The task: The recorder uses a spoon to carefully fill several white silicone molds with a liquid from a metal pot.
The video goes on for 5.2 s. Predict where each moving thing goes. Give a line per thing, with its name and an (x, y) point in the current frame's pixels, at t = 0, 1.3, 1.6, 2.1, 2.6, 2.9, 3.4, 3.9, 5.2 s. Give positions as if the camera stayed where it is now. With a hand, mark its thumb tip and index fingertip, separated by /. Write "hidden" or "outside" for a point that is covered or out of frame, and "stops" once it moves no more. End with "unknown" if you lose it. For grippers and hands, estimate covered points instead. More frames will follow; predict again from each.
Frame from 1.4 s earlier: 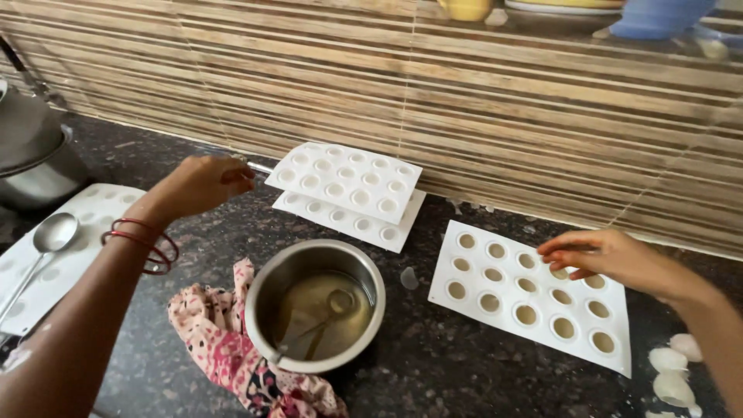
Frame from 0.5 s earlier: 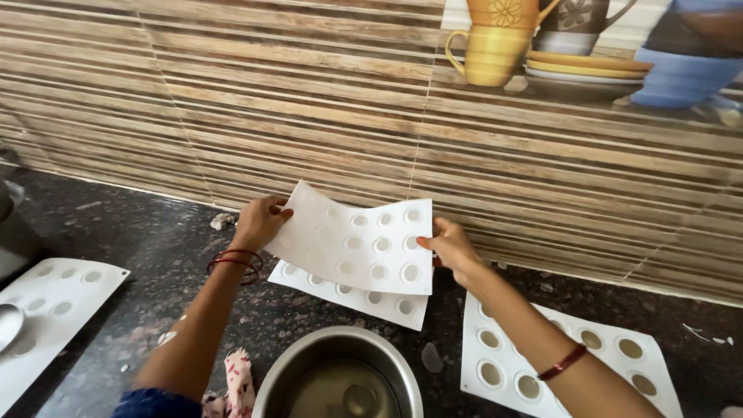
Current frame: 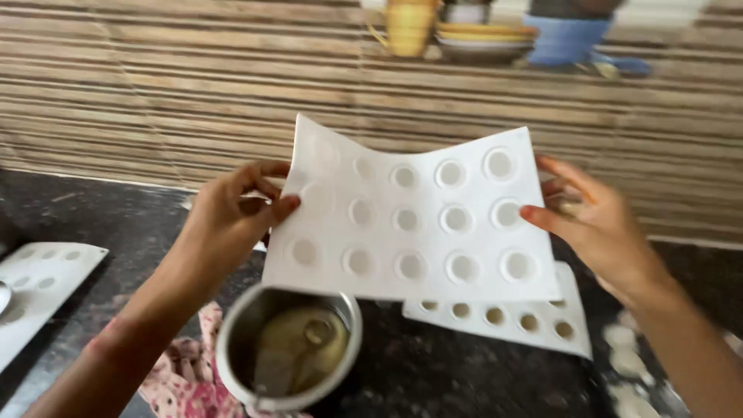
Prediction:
white silicone mold: (405, 219) (503, 412) outside outside outside stops
small steel measuring spoon: (301, 360) (301, 360) (301, 360) (301, 360) (301, 360) (295, 341) (284, 311) (309, 289) (356, 267)
left hand: (296, 201)/(294, 173) outside/(400, 396) outside/(396, 408) outside outside outside outside outside outside
right hand: (523, 217)/(528, 164) outside/(635, 393) outside/(646, 407) outside/(586, 389) (313, 409)/(272, 397) (244, 371)/(223, 361) (258, 321)/(246, 310) (287, 278)/(284, 268) (337, 238)/(333, 235)

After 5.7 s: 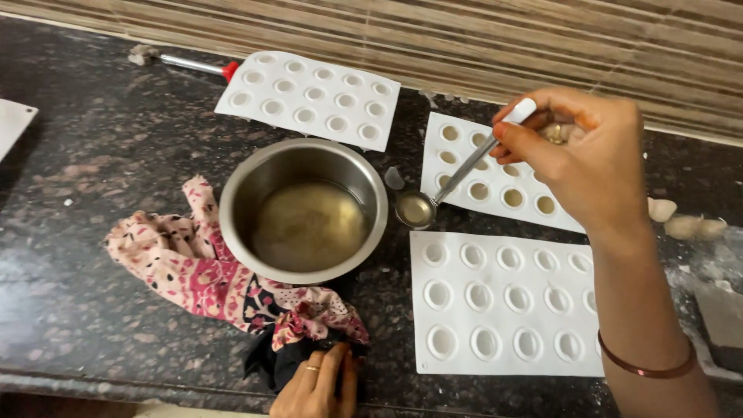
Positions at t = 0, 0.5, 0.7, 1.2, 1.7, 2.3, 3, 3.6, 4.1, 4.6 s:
small steel measuring spoon: (467, 166) (492, 206) (489, 211) (482, 211) (473, 221) (440, 245) (432, 282) (490, 176) (369, 211) (370, 204)
right hand: (503, 124)/(500, 118) (529, 180)/(525, 168) (524, 188)/(518, 178) (502, 193)/(499, 176) (480, 220)/(480, 204) (441, 266)/(440, 253) (430, 353)/(419, 332) (556, 168)/(554, 160) (377, 218)/(369, 204) (392, 187)/(385, 178)

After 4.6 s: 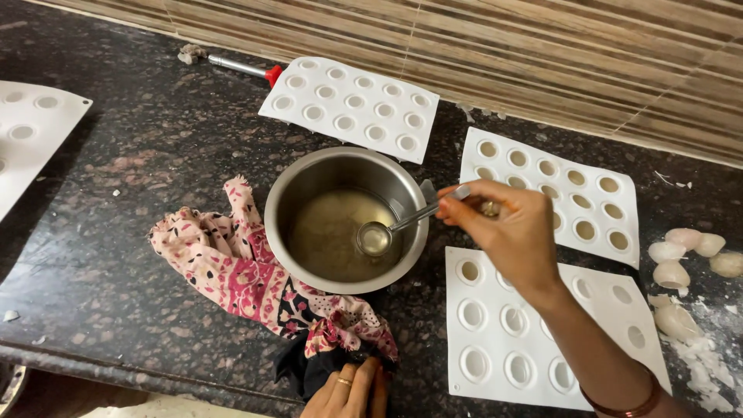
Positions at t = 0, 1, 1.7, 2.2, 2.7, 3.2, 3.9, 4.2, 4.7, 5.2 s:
small steel measuring spoon: (414, 217) (485, 193) (555, 236) (546, 240) (535, 251) (522, 260) (513, 267) (522, 264) (565, 195) (417, 217)
right hand: (448, 204)/(440, 195) (524, 155)/(524, 150) (597, 217)/(598, 205) (578, 227)/(582, 213) (563, 247)/(565, 234) (543, 269)/(546, 258) (537, 299)/(542, 292) (559, 289)/(561, 280) (650, 172)/(649, 161) (442, 222)/(438, 205)

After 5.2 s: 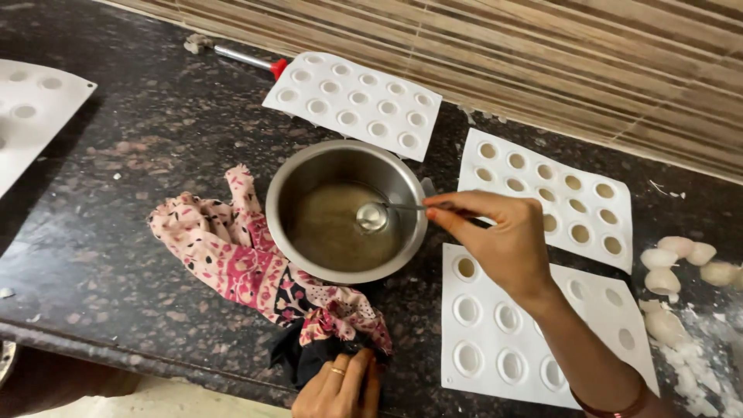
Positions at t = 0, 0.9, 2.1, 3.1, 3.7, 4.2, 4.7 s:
small steel measuring spoon: (412, 208) (437, 196) (645, 261) (638, 263) (636, 289) (601, 298) (590, 325)
left hand: (369, 362)/(364, 348) (369, 368)/(364, 353) (396, 367)/(395, 360) (473, 375)/(457, 374) (477, 380)/(465, 382) (475, 382)/(466, 385) (470, 383)/(464, 389)
right hand: (436, 213)/(432, 197) (471, 163)/(468, 156) (697, 236)/(694, 228) (667, 248)/(672, 234) (651, 285)/(657, 273) (605, 318)/(609, 315) (585, 376)/(586, 364)

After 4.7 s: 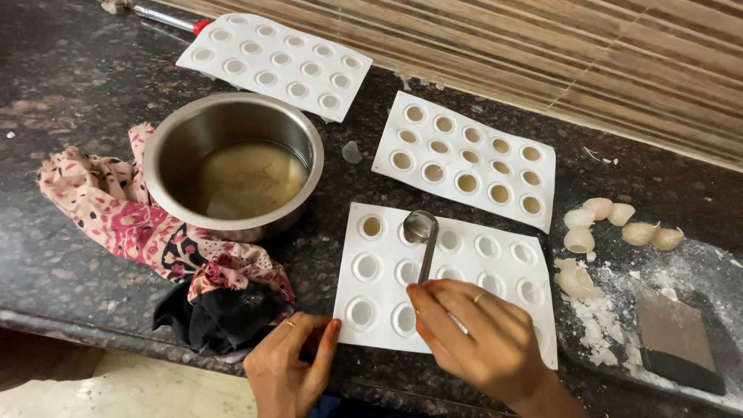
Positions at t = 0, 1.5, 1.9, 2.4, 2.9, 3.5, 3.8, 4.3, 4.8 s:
small steel measuring spoon: (428, 253) (293, 158) (306, 158) (314, 136) (347, 131) (477, 174) (487, 196) (473, 205) (458, 212)
left hand: (332, 319)/(326, 325) (340, 327)/(328, 336) (340, 329)/(330, 338) (340, 331)/(330, 338) (341, 331)/(334, 337) (342, 332)/(335, 335) (340, 331)/(334, 333) stops
right hand: (422, 303)/(416, 288) (316, 157)/(312, 143) (333, 132)/(331, 129) (334, 83)/(331, 82) (371, 72)/(371, 77) (517, 142)/(515, 133) (523, 175)/(522, 164) (497, 194)/(498, 178) (476, 213)/(481, 200)

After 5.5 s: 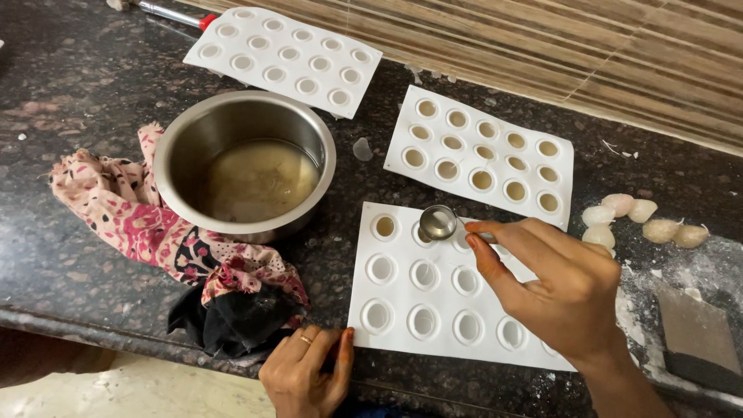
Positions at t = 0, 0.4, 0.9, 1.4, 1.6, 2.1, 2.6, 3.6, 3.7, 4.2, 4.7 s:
small steel measuring spoon: (461, 225) (456, 229) (512, 192) (398, 127) (329, 127) (265, 159) (276, 147) (460, 157) (493, 171) (562, 209) (550, 214)
left hand: (346, 329)/(338, 337) (346, 329)/(338, 335) (346, 332)/(338, 338) (347, 327)/(341, 336) (353, 331)/(343, 340) (340, 339)/(329, 345) (338, 339)/(329, 346) (368, 336)/(358, 342) (369, 336)/(357, 339) (363, 331)/(354, 335) (359, 330)/(352, 335)
right hand: (475, 240)/(478, 230) (465, 260)/(467, 249) (570, 173)/(568, 165) (456, 86)/(451, 76) (373, 93)/(370, 86) (281, 155)/(280, 140) (306, 113)/(306, 110) (507, 109)/(504, 107) (539, 132)/(538, 131) (606, 187)/(604, 178) (585, 199)/(587, 184)

